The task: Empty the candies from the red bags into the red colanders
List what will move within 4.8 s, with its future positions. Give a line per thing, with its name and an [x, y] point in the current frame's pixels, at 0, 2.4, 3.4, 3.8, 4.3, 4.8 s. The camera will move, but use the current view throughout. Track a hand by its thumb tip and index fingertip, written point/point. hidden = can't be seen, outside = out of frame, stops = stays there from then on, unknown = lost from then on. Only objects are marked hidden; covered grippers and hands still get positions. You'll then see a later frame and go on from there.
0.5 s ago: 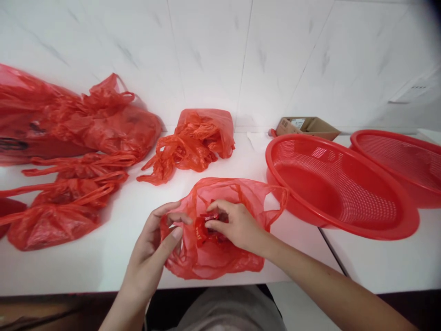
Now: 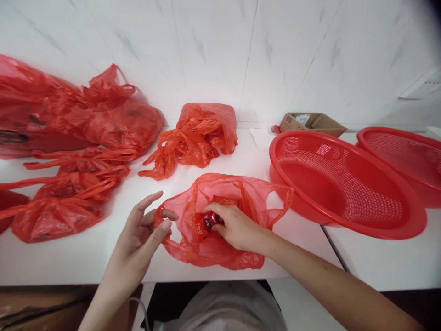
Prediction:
red plastic bag: [220, 223] [214, 204] [210, 194] [211, 219] [206, 203] [210, 208]
left hand: [170, 220]/[162, 194] [269, 131]/[248, 151] [206, 173]/[212, 180] [200, 172]/[206, 179] [170, 183]/[172, 192] [194, 185]/[193, 187]
right hand: [216, 226]/[201, 216] [238, 88]/[193, 34] [227, 147]/[212, 149] [220, 174]/[230, 189] [232, 188]/[238, 197] [231, 200]/[234, 200]

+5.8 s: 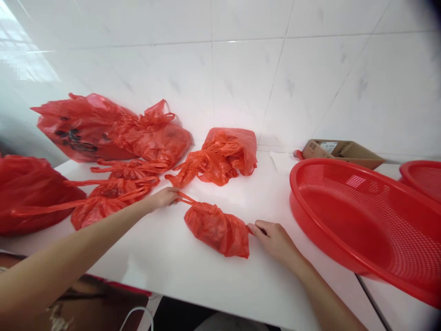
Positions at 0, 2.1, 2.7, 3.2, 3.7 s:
red plastic bag: [217, 230] outside stops
knotted red plastic bag: [99, 211] [99, 211] [101, 218] outside hidden
left hand: [182, 197]/[181, 200] outside [94, 212]/[102, 202] outside unknown
right hand: [252, 225]/[268, 236] outside/[29, 318] outside/[36, 319] outside/[38, 318] outside/[36, 319]

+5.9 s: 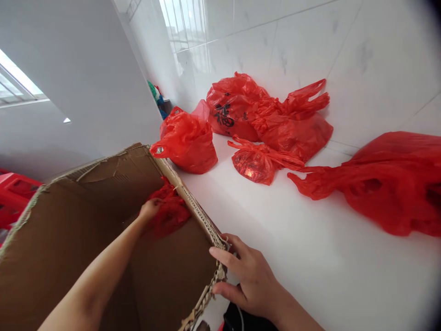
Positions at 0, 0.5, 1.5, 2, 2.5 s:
knotted red plastic bag: [254, 165] [254, 165] [188, 173] [173, 205] [167, 218]
left hand: [165, 200]/[163, 199] [152, 144]/[149, 137] [180, 156]/[181, 153] unknown

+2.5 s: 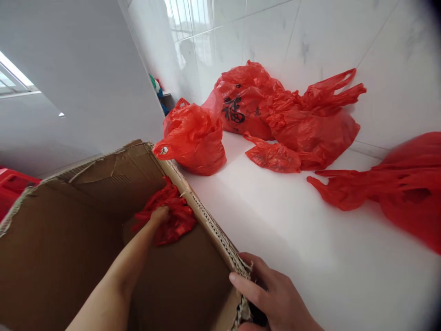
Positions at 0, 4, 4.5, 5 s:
right hand: outside/[231, 277] outside/[231, 272] outside/[273, 329] unknown

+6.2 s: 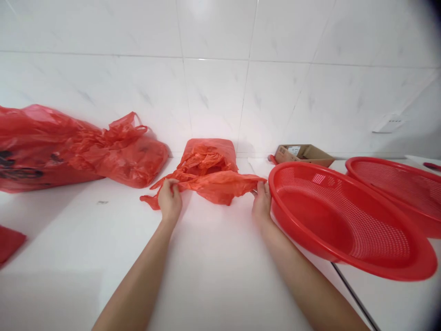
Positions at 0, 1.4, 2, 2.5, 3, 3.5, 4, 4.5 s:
red plastic bag: [217, 187] [192, 224] [196, 228] [205, 209] [227, 219] [227, 219] [227, 219] [198, 206]
red colander: [348, 219] [348, 219] [348, 219] [348, 219] [348, 219] [338, 212] outside [396, 188]
red colander: [400, 188] [400, 188] [400, 188] [400, 188] [440, 194] outside [337, 215] [303, 219]
handful of wrapped candies: hidden hidden hidden hidden hidden outside [344, 245] [311, 252]
red and white wrapped candies: hidden hidden hidden hidden hidden [401, 155] [274, 223] [267, 232]
left hand: [179, 189]/[182, 185] [192, 206]/[193, 205] [189, 203]/[191, 203] [181, 204]/[171, 197] unknown
right hand: [260, 179]/[254, 178] [214, 208]/[216, 208] [204, 221]/[206, 210] [256, 209]/[257, 185] outside outside outside/[408, 280] [362, 279]/[337, 267]

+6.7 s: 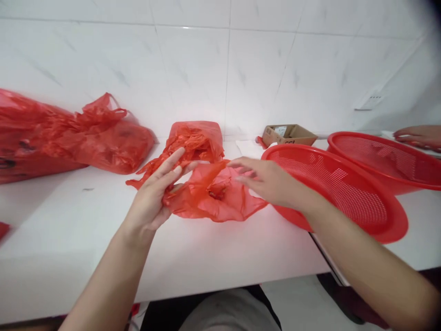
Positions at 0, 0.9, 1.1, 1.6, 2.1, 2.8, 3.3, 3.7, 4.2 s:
red plastic bag: [215, 193] [196, 202] [196, 199] [194, 202] [189, 209] [187, 207] [185, 209] [185, 210] [186, 206]
red and white wrapped candies: hidden [274, 160] [239, 175] [210, 199] [195, 200] [191, 202] [189, 205] [195, 206] [194, 204]
left hand: [181, 170]/[181, 150] [166, 211]/[146, 184] [177, 209]/[150, 179] [182, 217]/[156, 185] [155, 221]/[128, 195] [157, 224]/[130, 197] [155, 225]/[131, 199] [156, 225]/[133, 200] [158, 224]/[139, 196]
right hand: [241, 174]/[228, 165] [275, 164]/[276, 162] [240, 182]/[238, 174] [210, 195]/[204, 201] [197, 193]/[193, 195] [195, 195]/[188, 192] [192, 202]/[191, 198] [198, 198]/[197, 200] unknown

